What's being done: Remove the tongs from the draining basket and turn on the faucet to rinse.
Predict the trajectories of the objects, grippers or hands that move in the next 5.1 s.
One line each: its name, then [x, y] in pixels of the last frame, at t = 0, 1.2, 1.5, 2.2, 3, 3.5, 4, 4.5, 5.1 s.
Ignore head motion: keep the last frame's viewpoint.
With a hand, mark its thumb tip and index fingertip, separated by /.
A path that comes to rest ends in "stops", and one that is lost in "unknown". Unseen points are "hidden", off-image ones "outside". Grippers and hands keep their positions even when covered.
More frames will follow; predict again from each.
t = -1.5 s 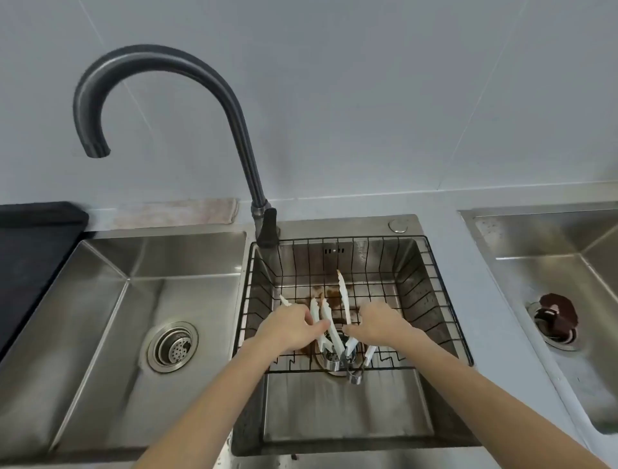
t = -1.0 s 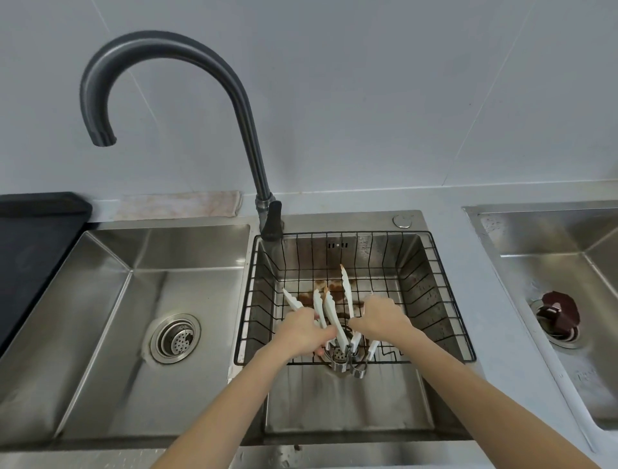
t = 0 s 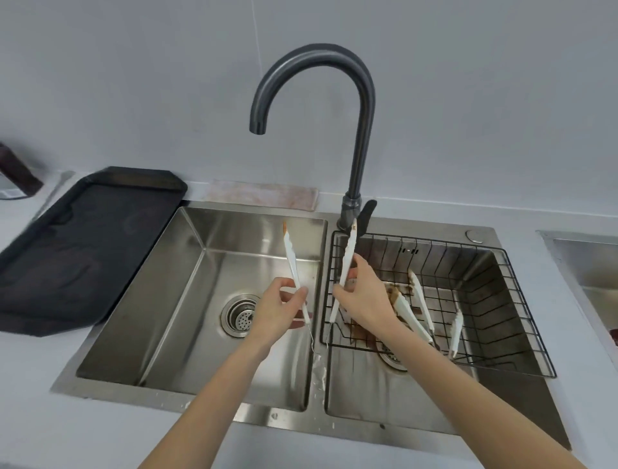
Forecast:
white tongs with steel hinge: [320, 282] [235, 266] [237, 272] [226, 266] [218, 272] [228, 277] [255, 268] [259, 272] [266, 266]
left hand: [302, 285]/[297, 284] [220, 276]/[226, 273] [219, 279]/[228, 273] [212, 265]/[211, 258] [204, 275]/[207, 271] [217, 291]/[228, 293] [248, 286]/[250, 284] [246, 249]/[252, 250] [270, 216]/[278, 225]
right hand: [331, 284]/[334, 258] [363, 206]/[371, 209] [364, 215]/[368, 215] [266, 246]/[255, 247] [253, 242]/[247, 247] [258, 232]/[247, 235] [263, 248]/[270, 241] [283, 266]/[275, 271] [275, 265]/[261, 272]

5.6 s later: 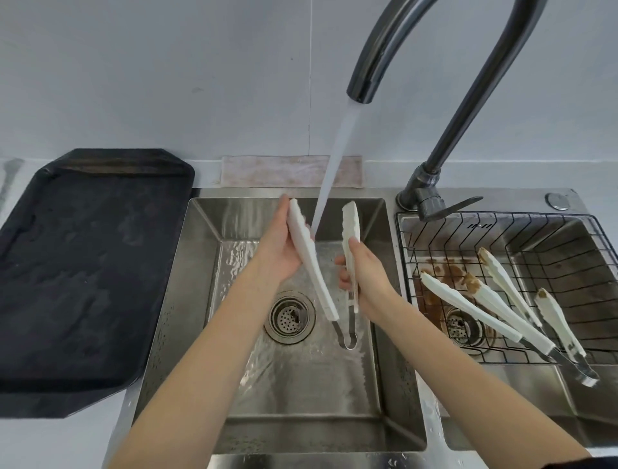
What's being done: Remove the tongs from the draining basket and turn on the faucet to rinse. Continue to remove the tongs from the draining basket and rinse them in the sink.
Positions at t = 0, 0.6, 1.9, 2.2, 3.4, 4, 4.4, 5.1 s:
white tongs with steel hinge: [332, 272] [311, 255] [313, 331] stops
white tongs with steel hinge: [538, 324] [538, 324] [538, 324] [538, 324] [538, 324] [538, 324] [540, 327] [473, 319]
left hand: [286, 192]/[300, 215] [272, 233]/[278, 230] [298, 321]/[296, 307] [299, 316]/[289, 304] [484, 304]/[464, 270] [540, 320]/[501, 304] [532, 320]/[499, 302] [440, 304]/[424, 300]
right hand: [347, 238]/[336, 243] [317, 217]/[325, 207] [325, 315]/[323, 313] [329, 311]/[335, 305] [518, 297]/[507, 276] [549, 313]/[548, 297] [553, 312]/[552, 289] [495, 291]/[520, 247]

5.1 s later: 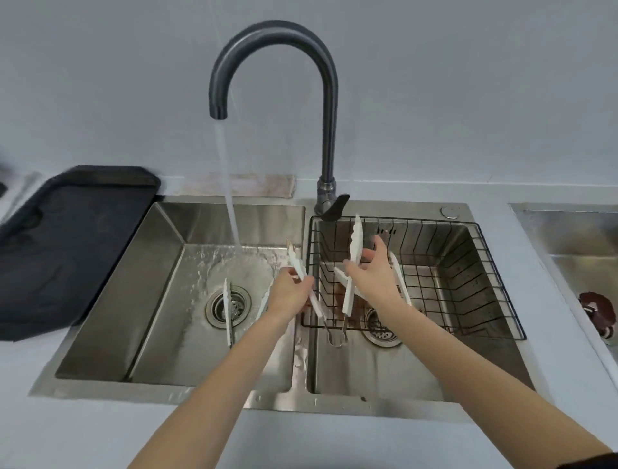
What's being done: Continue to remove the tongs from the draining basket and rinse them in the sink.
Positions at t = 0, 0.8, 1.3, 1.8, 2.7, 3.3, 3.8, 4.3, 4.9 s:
white tongs with steel hinge: [330, 283] [200, 262] [197, 254] [205, 255] [236, 249] [246, 261] stops
left hand: [309, 273]/[303, 272] [181, 251]/[178, 247] [183, 231]/[183, 227] [182, 245]/[184, 251] [232, 257]/[235, 256] [224, 231]/[229, 239] [228, 196]/[232, 212] [228, 190]/[229, 192] [222, 249]/[225, 239]
right hand: [342, 259]/[374, 231] [228, 240]/[217, 241] [229, 241]/[215, 241] [233, 204]/[220, 222] [234, 203]/[234, 203] [274, 241]/[264, 244] [265, 248]/[255, 252] [276, 234]/[267, 238] [267, 228]/[275, 230]

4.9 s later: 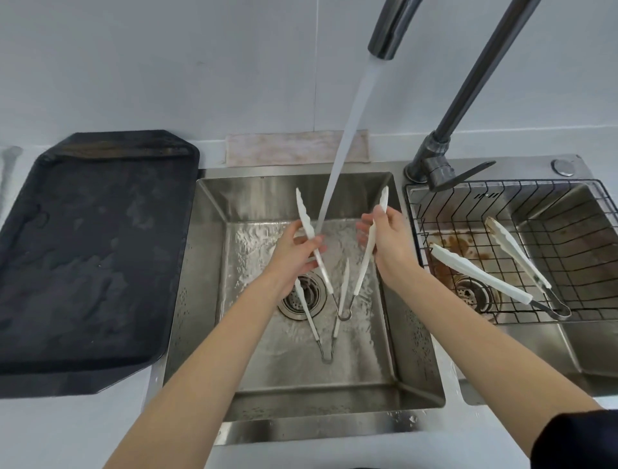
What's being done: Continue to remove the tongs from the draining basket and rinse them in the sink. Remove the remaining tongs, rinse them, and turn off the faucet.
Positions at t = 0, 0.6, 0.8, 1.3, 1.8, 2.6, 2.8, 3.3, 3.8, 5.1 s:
white tongs with steel hinge: [343, 251] [327, 318] [326, 325] [329, 333] [327, 327] [327, 332] stops
white tongs with steel hinge: [508, 272] [508, 272] [508, 272] [508, 272] [508, 272] [508, 272] [508, 272] [508, 272] [500, 269] [383, 278]
left hand: [321, 241]/[312, 224] [302, 305]/[295, 291] [302, 313]/[297, 302] [309, 322]/[303, 310] [305, 315]/[299, 307] [397, 275]/[383, 246] [449, 278]/[435, 246] [502, 293]/[490, 257] [498, 289]/[491, 270] [352, 271]/[343, 262]
right hand: [375, 210]/[373, 208] [355, 280]/[352, 280] [350, 286]/[350, 288] [348, 294]/[352, 293] [345, 299]/[362, 281] [427, 272]/[428, 238] [469, 271]/[467, 236] [529, 267]/[523, 246] [521, 263]/[510, 263] [402, 250]/[400, 239]

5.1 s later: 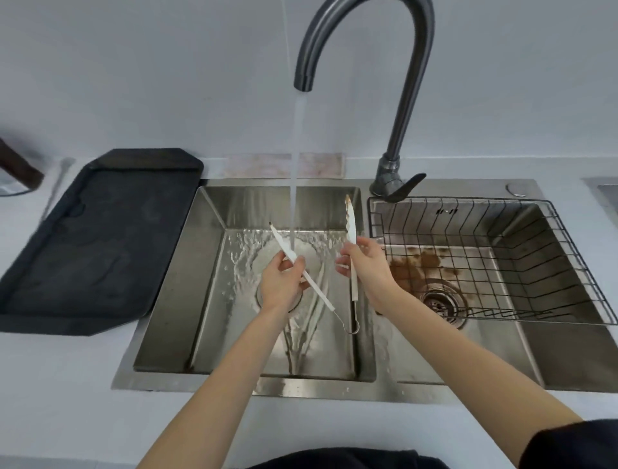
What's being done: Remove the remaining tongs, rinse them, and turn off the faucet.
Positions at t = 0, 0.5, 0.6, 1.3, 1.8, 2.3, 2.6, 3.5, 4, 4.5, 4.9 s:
white tongs with steel hinge: [329, 266] [271, 251] [266, 246] [266, 253] [280, 253] [300, 238] [313, 238] [311, 245] [288, 234] [272, 242] [286, 284]
left hand: [301, 257]/[299, 251] [250, 227]/[242, 212] [247, 219]/[237, 203] [241, 243]/[246, 245] [261, 250]/[268, 252] [289, 239]/[296, 237] [296, 238]/[301, 236] [301, 181]/[310, 185] [263, 164]/[276, 186] [231, 212]/[245, 220] [267, 275]/[259, 260]
right hand: [344, 242]/[349, 237] [297, 221]/[287, 223] [293, 220]/[282, 223] [285, 208]/[282, 213] [296, 191]/[280, 200] [301, 182]/[294, 178] [315, 183]/[327, 175] [337, 220]/[328, 221] [312, 200]/[302, 201] [286, 199]/[286, 197] [309, 248]/[307, 248]

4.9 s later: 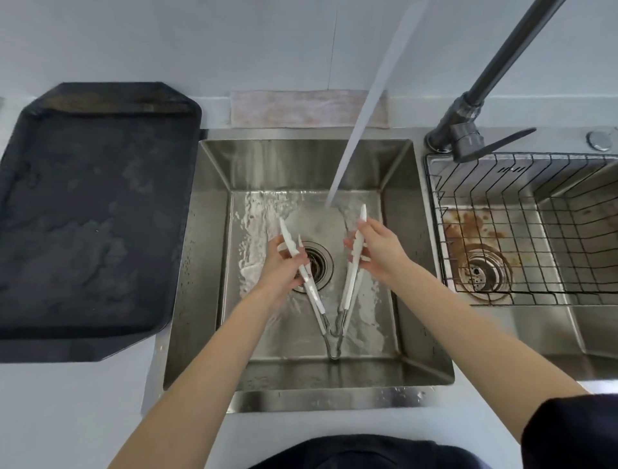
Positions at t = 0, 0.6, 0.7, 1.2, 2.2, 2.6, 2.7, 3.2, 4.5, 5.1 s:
white tongs with steel hinge: [329, 290] [329, 290] [329, 290] [329, 290] [326, 262] [324, 249] [324, 243] [315, 181] [387, 163] [376, 179]
white tongs with steel hinge: [331, 307] [331, 307] [331, 307] [331, 307] [328, 282] [326, 269] [326, 261] [319, 204] [371, 190] [368, 199]
white tongs with steel hinge: [328, 268] [333, 310] [333, 311] [331, 300] [330, 301] [329, 290] [329, 279] [324, 223] [358, 212] [360, 219]
left hand: [307, 259]/[291, 237] [307, 293]/[303, 276] [307, 293]/[304, 277] [311, 285]/[300, 262] [318, 272]/[299, 271] [316, 265]/[309, 264] [314, 256]/[314, 254] [308, 209]/[305, 191] [376, 93]/[364, 115] [358, 134]/[340, 118]
right hand: [356, 224]/[350, 221] [362, 265]/[361, 264] [362, 266]/[357, 266] [354, 257]/[355, 254] [335, 269]/[362, 251] [333, 258]/[350, 243] [333, 246]/[344, 234] [321, 174]/[327, 170] [382, 174]/[390, 177] [386, 173]/[395, 172]

